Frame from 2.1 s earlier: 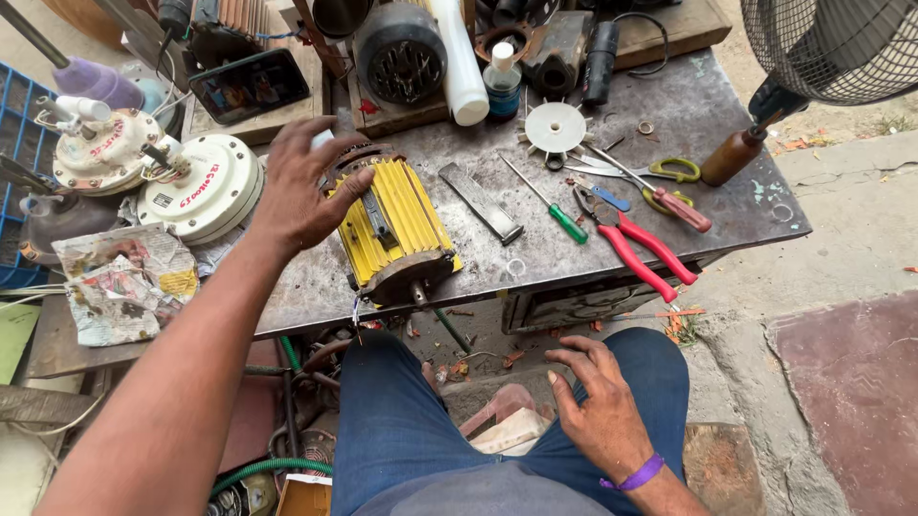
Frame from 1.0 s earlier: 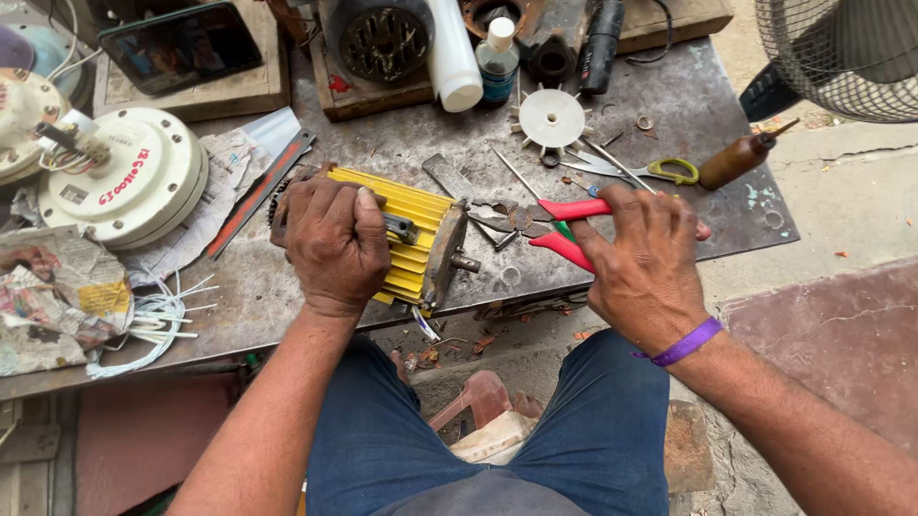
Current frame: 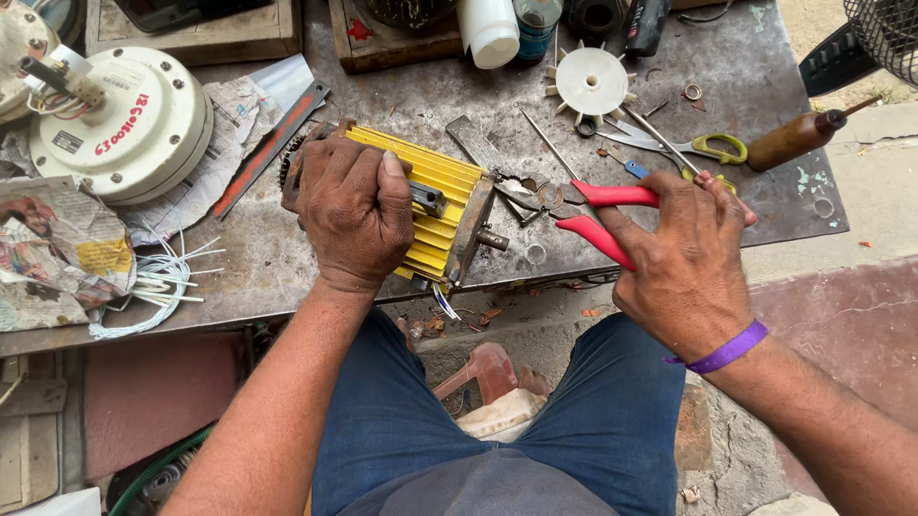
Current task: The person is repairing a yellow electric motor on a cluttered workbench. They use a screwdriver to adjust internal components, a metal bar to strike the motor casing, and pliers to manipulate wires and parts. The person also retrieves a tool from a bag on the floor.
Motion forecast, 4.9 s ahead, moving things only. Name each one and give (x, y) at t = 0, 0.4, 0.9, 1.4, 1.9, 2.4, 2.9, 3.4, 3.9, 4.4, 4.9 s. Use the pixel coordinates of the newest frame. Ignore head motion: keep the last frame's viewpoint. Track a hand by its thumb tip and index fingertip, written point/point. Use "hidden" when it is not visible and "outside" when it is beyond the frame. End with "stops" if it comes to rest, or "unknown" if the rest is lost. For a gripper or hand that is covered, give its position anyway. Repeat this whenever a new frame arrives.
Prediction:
yellow electric motor: (406, 206) (403, 204) (408, 203) (408, 204) (403, 195) (401, 195) (400, 195) (402, 189) (403, 183) stops
red-handled pliers: (577, 209) (580, 207) (589, 204) (584, 219) (541, 300) (534, 304) (555, 294) (549, 259) (560, 256) (550, 256) (545, 252)
left hand: (391, 157)/(395, 171) (391, 158)/(396, 173) (393, 156)/(399, 170) (392, 158)/(399, 170) (386, 144)/(387, 160) (384, 143)/(384, 155) (383, 142)/(384, 154) (389, 137)/(388, 146) (388, 137)/(390, 144) (382, 135)/(388, 138) (379, 135)/(384, 139)
right hand: (640, 263)/(601, 213) (648, 260)/(607, 207) (658, 257)/(619, 198) (655, 277)/(610, 246) (605, 354)/(563, 295) (594, 356)/(566, 311) (613, 344)/(581, 288) (591, 303)/(578, 270) (609, 311)/(585, 261) (591, 309)/(586, 287) (587, 295)/(573, 261)

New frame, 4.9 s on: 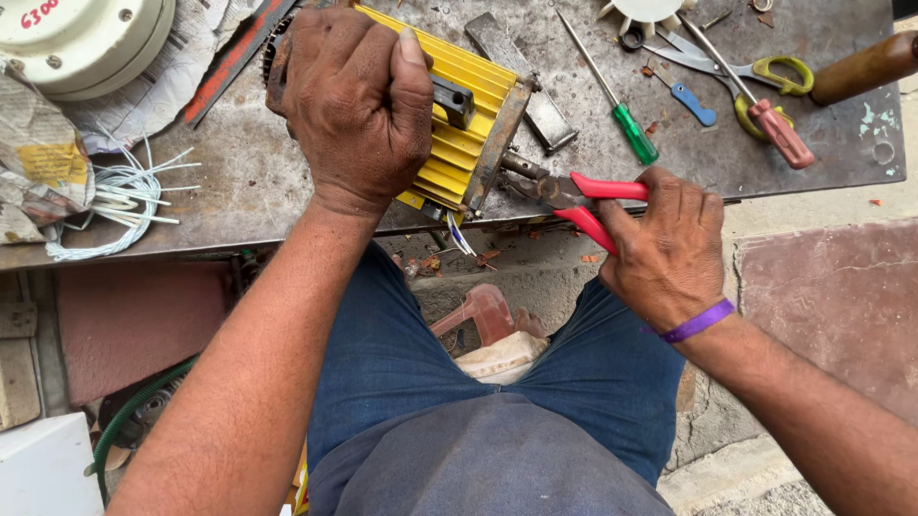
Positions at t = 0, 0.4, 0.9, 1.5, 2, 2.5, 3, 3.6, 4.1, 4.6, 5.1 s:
yellow electric motor: (420, 109) (426, 100) (429, 105) (430, 104) (419, 104) (415, 114) (420, 114) (426, 178) (429, 173) (428, 153) (424, 147)
red-handled pliers: (574, 198) (575, 194) (636, 140) (629, 125) (600, 206) (557, 246) (567, 252) (725, 119) stops
flat metal bar: (524, 82) (524, 82) (524, 82) (524, 82) (524, 82) (524, 82) (524, 82) (524, 82) (576, 168) (705, 164) (689, 97)
left hand: (403, 46)/(405, 53) (409, 33)/(408, 48) (417, 39)/(416, 49) (413, 38)/(414, 52) (405, 38)/(406, 43) (409, 36)/(403, 50) (426, 45)/(411, 59) (499, 171)/(430, 140) (498, 141)/(427, 122) (477, 118)/(403, 108) (476, 117)/(402, 108)
right hand: (617, 245)/(605, 207) (616, 251)/(612, 226) (682, 207)/(663, 143) (677, 193)/(671, 152) (660, 256)/(617, 211) (629, 318)/(559, 257) (635, 325)/(608, 304) (550, 154)/(562, 110) (564, 175)/(578, 165) (661, 154)/(665, 158) (651, 92)/(653, 88)

